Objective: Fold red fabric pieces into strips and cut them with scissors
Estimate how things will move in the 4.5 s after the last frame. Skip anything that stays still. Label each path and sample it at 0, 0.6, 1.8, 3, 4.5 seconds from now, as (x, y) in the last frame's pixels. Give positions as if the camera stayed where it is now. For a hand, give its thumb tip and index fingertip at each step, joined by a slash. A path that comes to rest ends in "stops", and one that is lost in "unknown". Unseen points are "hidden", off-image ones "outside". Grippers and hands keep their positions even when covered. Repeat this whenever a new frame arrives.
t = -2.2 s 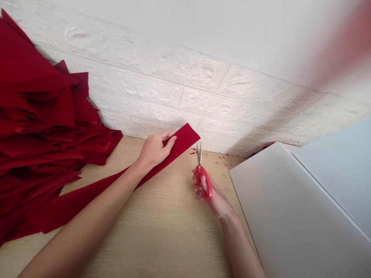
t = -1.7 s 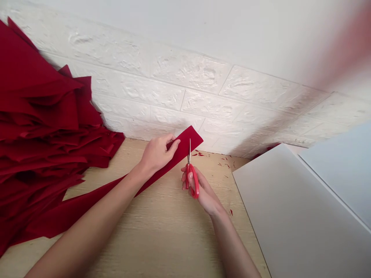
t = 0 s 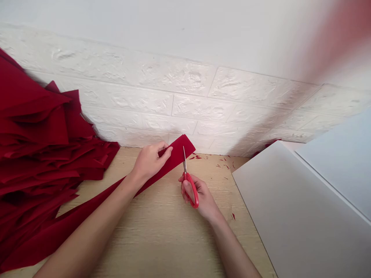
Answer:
red-handled scissors: (187, 175) (189, 178) (189, 179) (191, 182) (192, 182)
long red fabric piece: (111, 192) (113, 193) (112, 196) (115, 196) (116, 199)
left hand: (171, 148)/(166, 156) (174, 151)/(169, 158) (176, 153)/(171, 160) (182, 153)/(177, 162) (186, 159)/(184, 167)
right hand: (183, 178)/(181, 184) (186, 177)/(181, 186) (185, 175)/(182, 190) (186, 179)/(183, 194) (184, 179)/(184, 194)

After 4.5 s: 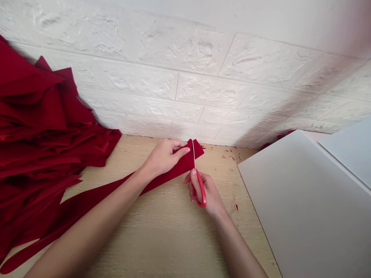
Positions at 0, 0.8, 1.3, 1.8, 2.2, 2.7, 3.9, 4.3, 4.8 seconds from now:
red-handled scissors: (197, 172) (200, 172) (198, 172) (198, 172) (198, 171) (206, 168) (212, 169) stops
left hand: (191, 148)/(188, 156) (192, 149)/(191, 157) (193, 151)/(189, 160) (191, 151)/(188, 161) (192, 153)/(189, 162) (195, 150)/(191, 160) (195, 148)/(193, 158) (192, 145)/(190, 153) (199, 151)/(195, 157)
right hand: (188, 169)/(187, 184) (190, 169)/(194, 185) (191, 167)/(194, 184) (188, 170)/(193, 186) (187, 170)/(195, 187) (198, 166)/(197, 179) (195, 168)/(198, 175) (193, 168)/(196, 178) (194, 170)/(196, 178)

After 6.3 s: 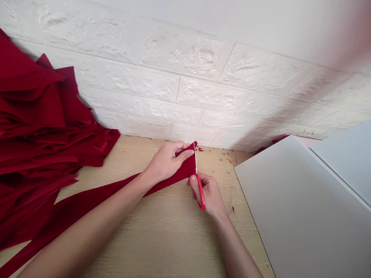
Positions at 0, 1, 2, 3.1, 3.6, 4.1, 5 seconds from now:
left hand: (194, 151)/(189, 160) (191, 147)/(190, 157) (188, 145)/(185, 153) (188, 145)/(185, 153) (188, 146)/(184, 154) (188, 147)/(184, 155) (190, 150)/(185, 158)
right hand: (186, 175)/(192, 188) (188, 174)/(190, 186) (185, 175)/(190, 189) (184, 177)/(191, 191) (184, 178)/(191, 191) (182, 177)/(189, 191) (185, 174)/(184, 189)

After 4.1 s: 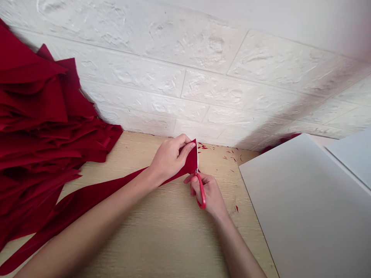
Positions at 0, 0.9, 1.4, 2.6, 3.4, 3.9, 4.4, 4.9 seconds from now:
left hand: (192, 144)/(188, 152) (195, 147)/(189, 155) (194, 147)/(188, 156) (187, 136)/(184, 144) stops
right hand: (186, 175)/(193, 189) (189, 172)/(188, 187) (190, 172)/(188, 186) (185, 176)/(187, 190) (190, 173)/(184, 189) (190, 174)/(184, 193) stops

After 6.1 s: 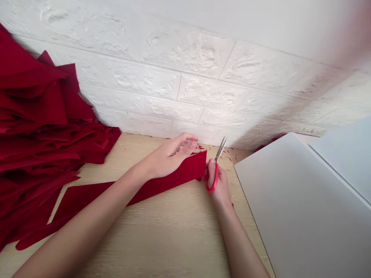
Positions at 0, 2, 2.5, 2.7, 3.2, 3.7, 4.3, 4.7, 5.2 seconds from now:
red-handled scissors: (216, 162) (216, 162) (213, 164) (214, 166) (194, 181) (197, 180) (193, 184) stops
long red fabric piece: (136, 194) (118, 206) (110, 195) (110, 195) (96, 202) (99, 199) (98, 201) (101, 199) (103, 199)
left hand: (198, 143)/(200, 144) (106, 204)/(106, 181) (172, 187)/(169, 180) (174, 188)/(170, 184) (164, 171)/(163, 165) (162, 174)/(167, 171) (169, 178)/(167, 173) (169, 176)/(167, 174) (171, 176)/(167, 174)
right hand: (209, 158)/(203, 173) (210, 160)/(204, 168) (207, 161)/(203, 171) (206, 163)/(202, 171) (188, 188)/(198, 189) (196, 189)/(203, 189) (191, 188)/(204, 192) (189, 191)/(204, 194) (192, 192)/(203, 195)

